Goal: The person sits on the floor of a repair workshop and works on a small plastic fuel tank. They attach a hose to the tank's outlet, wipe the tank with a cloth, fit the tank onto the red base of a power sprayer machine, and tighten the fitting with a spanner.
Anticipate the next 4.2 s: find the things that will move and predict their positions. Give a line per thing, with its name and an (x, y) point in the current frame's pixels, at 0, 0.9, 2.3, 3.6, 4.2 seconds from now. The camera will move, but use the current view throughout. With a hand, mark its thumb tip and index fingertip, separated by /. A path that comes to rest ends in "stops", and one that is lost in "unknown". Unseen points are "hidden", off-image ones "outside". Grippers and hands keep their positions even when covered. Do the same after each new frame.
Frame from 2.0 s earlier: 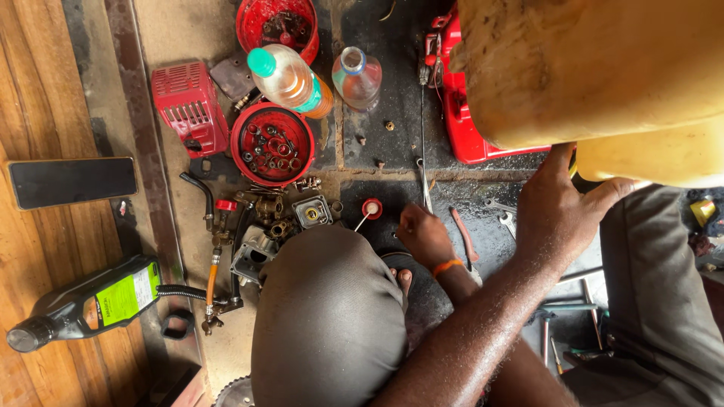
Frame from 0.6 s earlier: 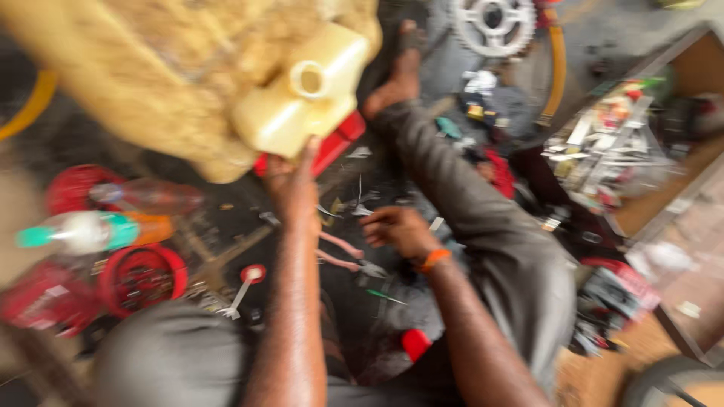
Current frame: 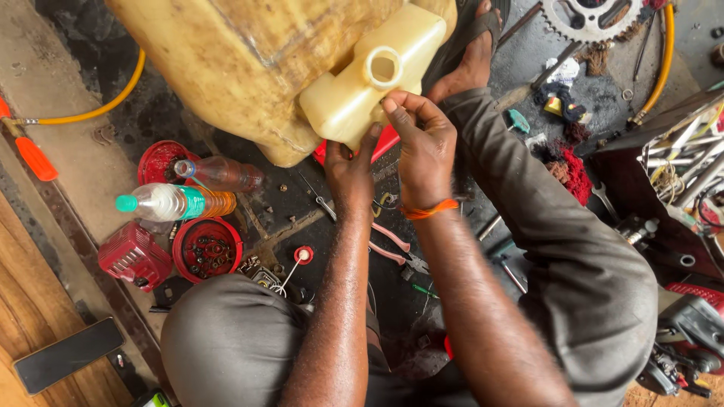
small cream plastic fuel tank: (371, 79) (383, 72) (378, 75) (385, 71) (385, 71)
right hand: (391, 107)/(390, 101) (383, 89)/(384, 91) (391, 94)/(389, 91) (390, 90)/(389, 90) (385, 90)/(390, 93)

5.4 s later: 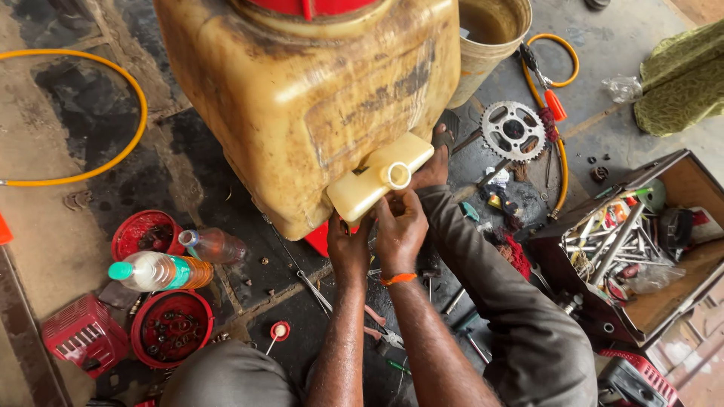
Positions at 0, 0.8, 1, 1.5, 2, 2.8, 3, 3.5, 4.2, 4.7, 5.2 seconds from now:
right hand: (381, 195)/(385, 195) (384, 192)/(382, 194) (380, 194)/(380, 196) (384, 189)/(381, 195) (386, 191)/(384, 197) (383, 195)/(385, 197) (384, 194)/(385, 199) (386, 195)/(387, 196) (388, 205)/(381, 201) stops

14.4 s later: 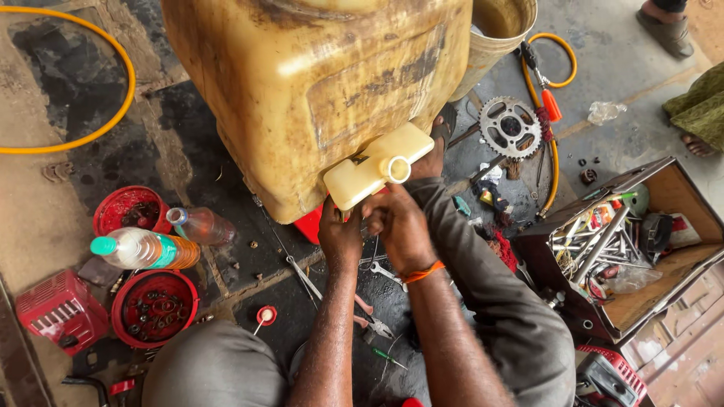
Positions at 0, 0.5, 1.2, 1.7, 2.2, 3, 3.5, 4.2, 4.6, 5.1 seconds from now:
small steel open-ended spanner: hidden hidden hidden hidden hidden (379, 259) (379, 259) (393, 268) (402, 272) (440, 246)
left hand: (360, 202)/(340, 184) (360, 201)/(343, 184) (360, 199)/(350, 184) (357, 203)/(351, 191) (358, 205)/(352, 192) (370, 202)/(349, 192) (370, 202)/(351, 195) (371, 201)/(350, 194) (369, 199)/(346, 189) (367, 201)/(354, 196)
right hand: (383, 195)/(373, 175) (379, 199)/(372, 172) (378, 199)/(370, 173) (369, 201)/(365, 181) (364, 205)/(370, 169) (397, 231)/(391, 222) (391, 263)/(394, 256) (404, 263)/(411, 263) (400, 278)/(408, 280) (448, 274)/(438, 270)

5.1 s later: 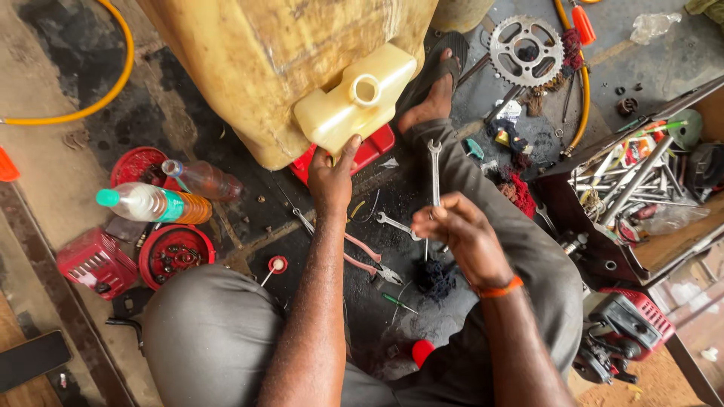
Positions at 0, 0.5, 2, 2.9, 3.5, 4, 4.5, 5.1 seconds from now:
small cream plastic fuel tank: (354, 98) (346, 99) (321, 128) (319, 127) (319, 124) (314, 120) stops
small steel open-ended spanner: (436, 181) (415, 182) (362, 130) hidden hidden (342, 134) hidden hidden
left hand: (357, 138)/(346, 136) (351, 139)/(343, 141) (335, 128)/(337, 134) (334, 128)/(338, 135) (337, 126)/(339, 133) (327, 126)/(334, 137) (331, 125)/(334, 130) (328, 122)/(331, 128)
right hand: (443, 209)/(433, 206) (431, 200)/(420, 202) (374, 129)/(365, 138) unknown

